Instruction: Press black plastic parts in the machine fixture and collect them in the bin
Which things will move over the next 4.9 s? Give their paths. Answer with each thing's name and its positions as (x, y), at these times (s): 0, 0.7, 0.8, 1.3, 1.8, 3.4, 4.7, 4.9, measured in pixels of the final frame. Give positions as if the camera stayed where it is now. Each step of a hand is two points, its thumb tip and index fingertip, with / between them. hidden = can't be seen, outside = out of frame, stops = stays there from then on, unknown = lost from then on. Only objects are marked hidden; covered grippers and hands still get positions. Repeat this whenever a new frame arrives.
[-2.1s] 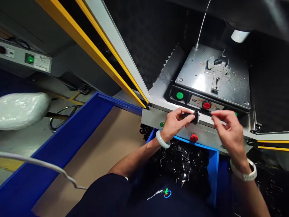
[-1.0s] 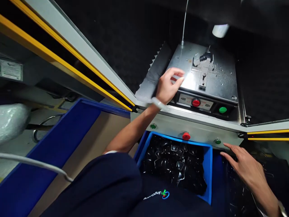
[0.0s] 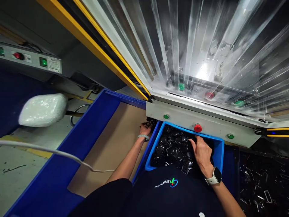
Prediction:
black plastic part: (147, 124) (140, 121) (146, 120) (187, 136) (193, 131) (226, 43) hidden hidden
left hand: (151, 125)/(146, 123) (146, 121)/(137, 121) (152, 122)/(143, 118) (187, 137)/(192, 130) (197, 135)/(199, 125) (221, 48)/(217, 38) unknown
right hand: (192, 139)/(195, 137) (191, 142)/(192, 143) (194, 142)/(194, 143) (192, 134)/(191, 134) (199, 130)/(198, 130) (251, 161)/(251, 149) (201, 141)/(203, 144) (199, 143)/(202, 142)

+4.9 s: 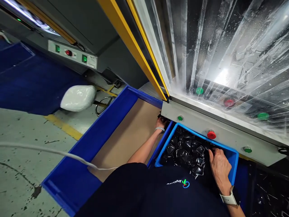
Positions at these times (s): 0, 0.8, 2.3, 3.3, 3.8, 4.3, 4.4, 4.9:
black plastic part: (162, 118) (194, 133) (254, 50) hidden hidden hidden hidden hidden
black plastic part: hidden hidden hidden hidden (157, 116) (156, 118) (156, 118) (189, 127)
left hand: (169, 120)/(165, 117) (187, 138)/(184, 131) (266, 37)/(258, 39) (165, 109)/(165, 107) (161, 117)/(159, 115) unknown
right hand: (210, 150)/(213, 150) (218, 147)/(218, 146) (286, 187)/(288, 169) (228, 152)/(227, 148) (210, 150)/(208, 149) (208, 149)/(206, 144) (208, 148)/(205, 144) (215, 157)/(209, 148)

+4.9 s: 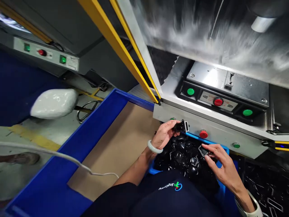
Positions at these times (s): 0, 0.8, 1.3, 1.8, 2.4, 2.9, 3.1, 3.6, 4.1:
black plastic part: hidden (238, 53) (259, 77) hidden hidden hidden hidden hidden hidden
black plastic part: (182, 127) (209, 113) (227, 58) (234, 55) (234, 55) hidden hidden hidden hidden
black plastic part: hidden hidden hidden hidden hidden hidden (155, 126) (159, 125) (201, 138)
left hand: (178, 121)/(180, 123) (216, 114)/(216, 111) (232, 44)/(228, 51) (224, 68)/(226, 62) (174, 120)/(177, 115) unknown
right hand: (207, 155)/(202, 146) (230, 104)/(226, 103) (245, 82)/(253, 72) (248, 160)/(246, 151) (239, 144)/(238, 144) (193, 149)/(194, 149) (196, 150)/(194, 149) (208, 149)/(206, 146) (206, 137)/(207, 138)

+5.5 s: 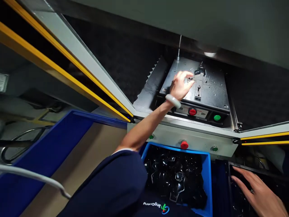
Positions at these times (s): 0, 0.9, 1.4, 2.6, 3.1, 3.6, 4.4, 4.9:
black plastic part: (200, 71) (200, 71) (200, 71) (200, 71) (202, 68) (218, 131) (221, 150) hidden
black plastic part: hidden hidden hidden (170, 133) (183, 77) (202, 71) (199, 73) (199, 73)
left hand: (194, 82)/(193, 77) (132, 132)/(132, 128) unknown
right hand: (237, 181)/(234, 170) (207, 159)/(205, 153) (195, 163)/(193, 159) (177, 133)/(178, 134) (196, 67)/(203, 64) (214, 127)/(217, 126) (218, 149)/(217, 146) (232, 176)/(237, 168)

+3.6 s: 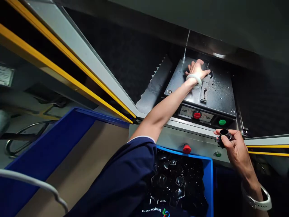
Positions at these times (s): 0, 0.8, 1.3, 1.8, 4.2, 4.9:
black plastic part: (224, 137) (225, 157) hidden hidden hidden hidden
left hand: (208, 70)/(204, 65) (154, 138)/(157, 131) (129, 141)/(128, 138) unknown
right hand: (221, 134)/(222, 132) (222, 155)/(220, 152) (236, 185)/(241, 177) (196, 177)/(195, 178) unknown

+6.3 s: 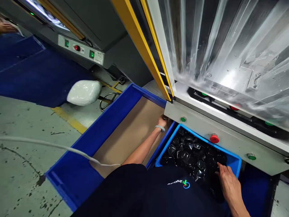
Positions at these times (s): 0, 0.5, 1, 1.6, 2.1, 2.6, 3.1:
black plastic part: hidden hidden hidden (270, 52) (273, 46) hidden hidden
black plastic part: hidden hidden (160, 123) (209, 126) (242, 59) (272, 54) (269, 57)
right hand: (220, 170)/(216, 164) (216, 162)/(213, 157) (212, 156)/(212, 154) (214, 131)/(217, 130) (269, 37)/(277, 45) unknown

